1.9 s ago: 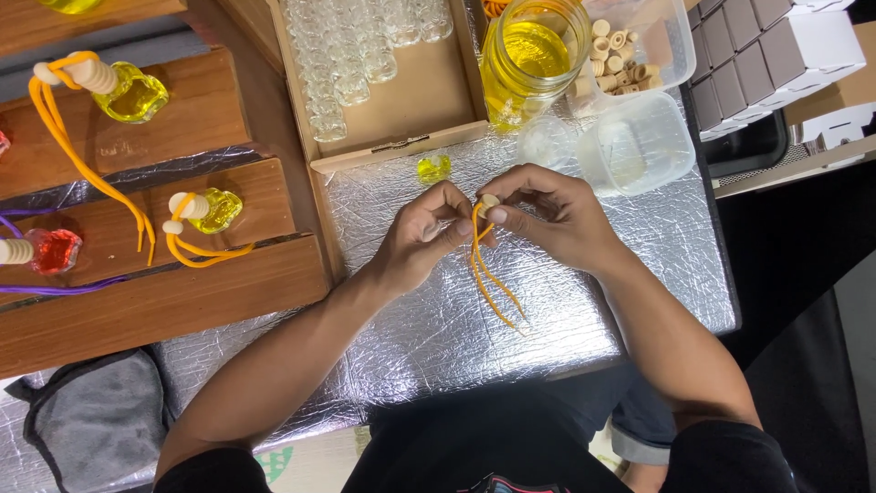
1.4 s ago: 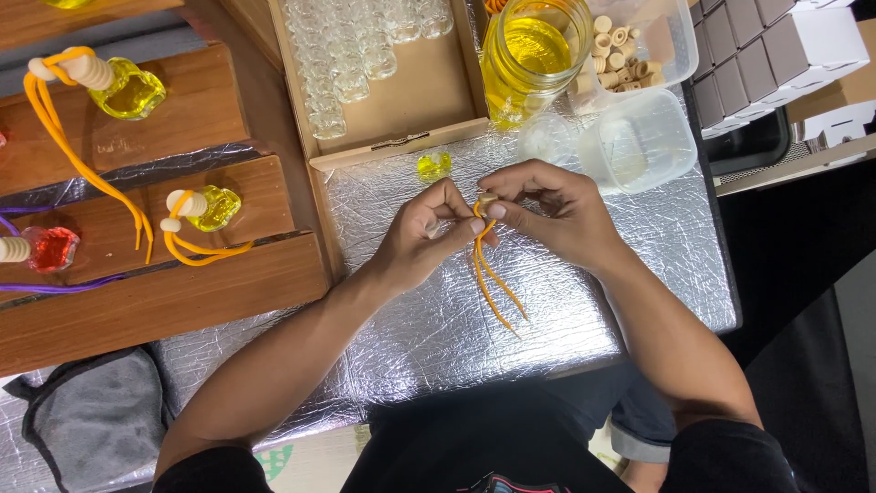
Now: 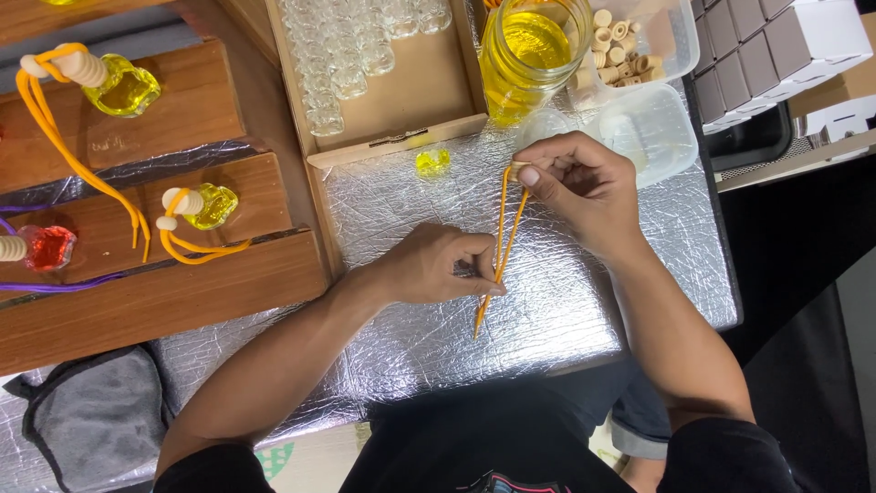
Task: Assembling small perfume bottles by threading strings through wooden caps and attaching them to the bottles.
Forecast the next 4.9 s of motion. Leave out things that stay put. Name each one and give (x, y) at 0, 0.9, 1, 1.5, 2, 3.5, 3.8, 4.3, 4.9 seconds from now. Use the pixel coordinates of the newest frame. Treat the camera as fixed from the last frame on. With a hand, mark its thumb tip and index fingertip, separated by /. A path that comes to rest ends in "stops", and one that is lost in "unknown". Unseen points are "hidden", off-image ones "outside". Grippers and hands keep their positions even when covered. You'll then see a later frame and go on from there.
small wooden cap: (520, 168) (498, 184) (492, 189) (496, 185) (502, 182) (492, 214) (516, 179) (528, 162) (531, 161)
orange cord: (508, 236) (495, 245) (493, 250) (485, 252) (487, 247) (490, 268) (494, 235) (515, 238) (514, 243)
left hand: (499, 290)/(489, 283) (477, 216)/(472, 188) (475, 214)/(474, 184) (473, 217)/(482, 185) (475, 221)/(487, 184) (489, 236)/(516, 189) (493, 242)/(516, 224) (503, 312)/(507, 322) (493, 355)/(487, 354)
right hand: (523, 171)/(520, 150) (501, 189)/(497, 166) (489, 191)/(485, 168) (499, 191)/(494, 172) (503, 188)/(498, 168) (493, 221)/(484, 196) (518, 186)/(514, 164) (534, 163)/(535, 144) (537, 163)/(537, 140)

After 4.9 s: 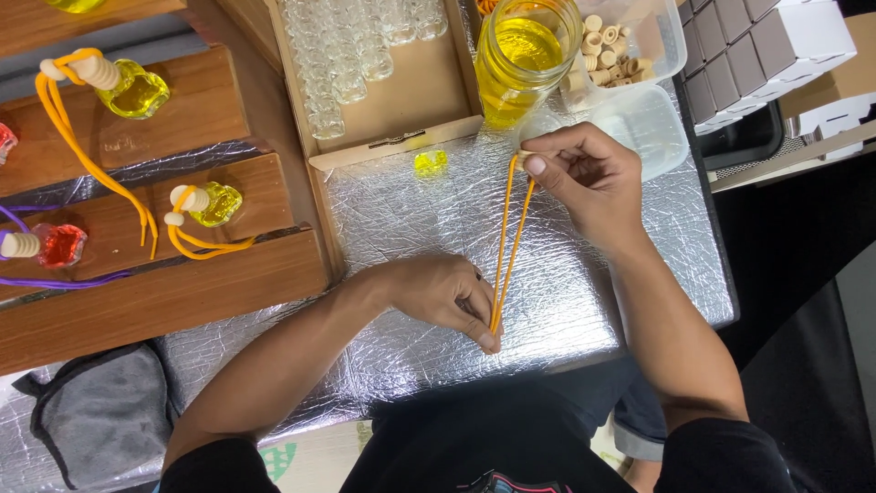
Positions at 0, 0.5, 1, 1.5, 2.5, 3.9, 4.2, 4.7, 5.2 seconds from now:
small wooden cap: (526, 159) (519, 167) (513, 176) (507, 176) (497, 177) (487, 180) stops
orange cord: (511, 238) (500, 229) (506, 234) (502, 235) (489, 197) stops
small glass bottle of yellow perfume: (431, 163) (431, 163) (431, 163) (419, 159) (487, 211) (474, 199) stops
left hand: (490, 348)/(485, 348) (501, 290)/(492, 315) (451, 196)/(451, 187) (439, 199)/(446, 172) (481, 231)/(476, 191) (469, 202)/(470, 184) (473, 207)/(467, 183) (480, 216)/(477, 189) (476, 210)/(466, 177)
right hand: (531, 161)/(531, 139) (524, 167)/(522, 149) (517, 175)/(513, 155) (511, 176)/(508, 156) (498, 180)/(495, 159) (486, 189)/(484, 163) stops

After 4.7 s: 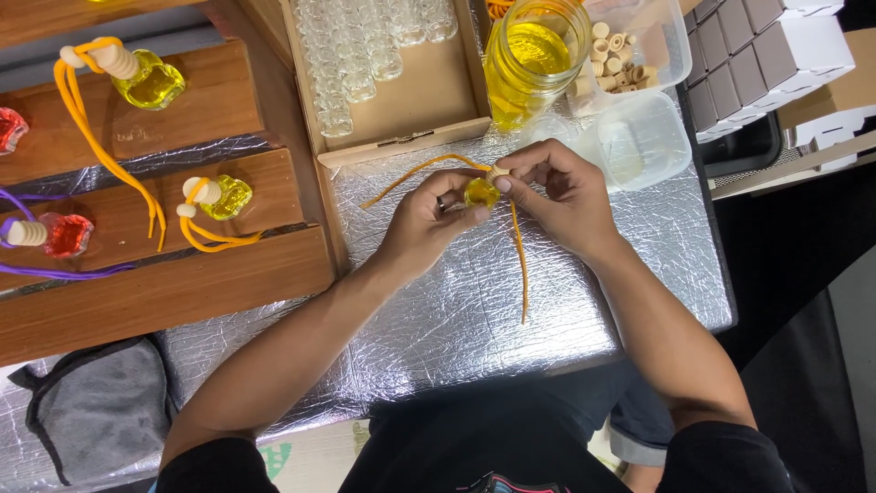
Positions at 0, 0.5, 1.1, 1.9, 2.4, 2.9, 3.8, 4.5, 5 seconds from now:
small wooden cap: (498, 175) (495, 176) (494, 180) (492, 182) (493, 178) (489, 186) (490, 191) (499, 184) (494, 192)
right hand: (496, 184)/(497, 158) (495, 185)/(496, 161) (493, 189)/(492, 163) (491, 189)/(488, 164) (495, 189)/(494, 162) (489, 199)/(487, 177) (486, 204)/(478, 183) (496, 193)/(487, 174) (488, 203)/(478, 187)

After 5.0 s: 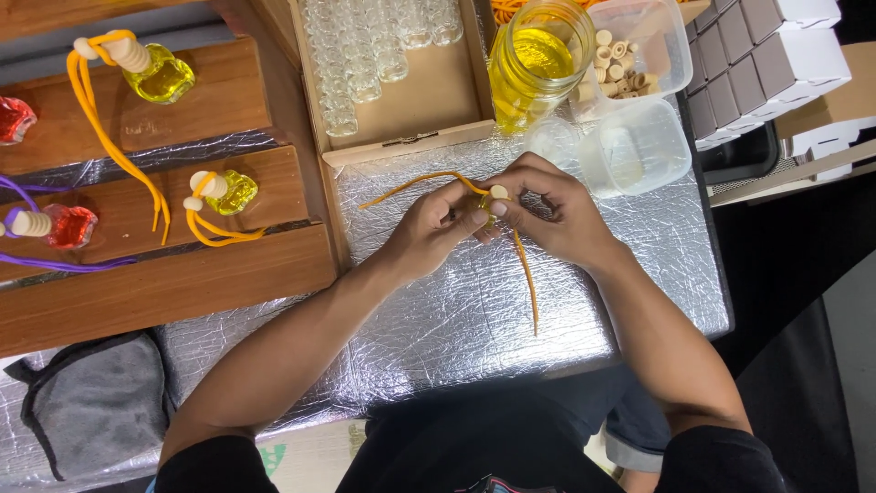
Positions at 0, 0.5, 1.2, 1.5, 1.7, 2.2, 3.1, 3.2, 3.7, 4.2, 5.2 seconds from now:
small wooden cap: (498, 193) (503, 203) (504, 209) (503, 209) (503, 208) (500, 209) (497, 206) (496, 206) (497, 207) (485, 230) (474, 212)
orange cord: (489, 197) (489, 203) (491, 205) (488, 206) (488, 204) (487, 203) (483, 201) (482, 200) (482, 201) (472, 260) (470, 247)
small glass bottle of yellow perfume: (485, 208) (484, 211) (484, 218) (483, 215) (483, 213) (478, 214) (474, 220) (471, 222) (474, 222) (471, 223) (469, 208)
left hand: (489, 216)/(498, 197) (494, 227)/(501, 203) (495, 237)/(498, 208) (492, 230)/(493, 214) (496, 228)/(495, 214) (489, 223)/(481, 209) (487, 225)/(467, 221) (488, 226)/(467, 222) (489, 228)/(472, 222) (457, 204)/(472, 203) (450, 213)/(482, 206)
right hand: (492, 204)/(482, 188) (487, 219)/(486, 200) (481, 228)/(492, 215) (468, 236)/(480, 211) (473, 229)/(482, 205) (482, 221)/(494, 205) (476, 211)/(490, 201) (475, 213)/(490, 201) (476, 214)/(488, 201) (500, 205)/(475, 185) (480, 216)/(490, 236)

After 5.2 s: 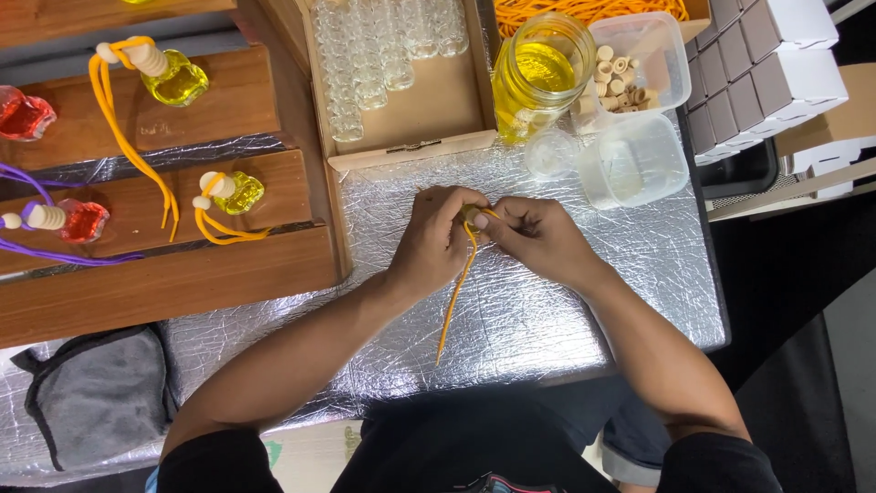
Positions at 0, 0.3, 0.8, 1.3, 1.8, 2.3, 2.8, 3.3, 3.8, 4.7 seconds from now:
small wooden cap: (474, 219) (471, 222) (474, 219) (477, 215) (477, 215) (474, 194) (467, 190) stops
orange cord: (468, 253) (479, 244) (484, 249) (467, 239) (465, 236) (463, 218) (459, 212) (455, 207) (482, 204) (479, 215)
small glass bottle of yellow perfume: (468, 215) (463, 227) (467, 219) (471, 211) (471, 211) (468, 196) (463, 195) stops
left hand: (450, 219)/(482, 213) (451, 229)/(485, 222) (463, 229)/(493, 241) (429, 308)/(440, 321) (417, 272)/(449, 241) (443, 268)/(454, 213) (453, 267)/(447, 211) (436, 281)/(462, 267) (449, 231)/(462, 227) (473, 219)/(475, 219)
right hand: (479, 223)/(488, 243) (513, 250)/(526, 265) (510, 272)/(501, 270) (497, 273)/(480, 271) (489, 259)/(487, 252) (475, 240)/(476, 208) (474, 234)/(473, 198) (471, 241)/(468, 239) (493, 224)/(497, 221) (490, 218)/(490, 212)

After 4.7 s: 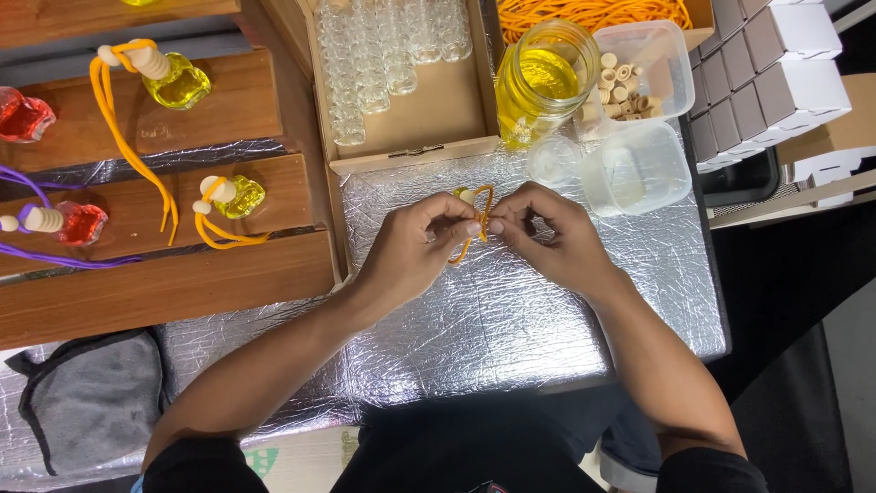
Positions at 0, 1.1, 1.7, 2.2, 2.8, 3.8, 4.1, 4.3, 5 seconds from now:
left hand: (475, 226)/(477, 225) (473, 232)/(482, 235) (472, 234)/(489, 230) (473, 236)/(485, 236) (472, 236)/(480, 239) (477, 240)/(488, 238) stops
right hand: (492, 225)/(492, 218) (490, 228)/(490, 230) (493, 222)/(493, 225) (496, 219)/(477, 216) (498, 229)/(476, 234) (488, 226)/(489, 224) (654, 140)/(642, 156) (699, 50)/(706, 42) (644, 71)/(637, 50)

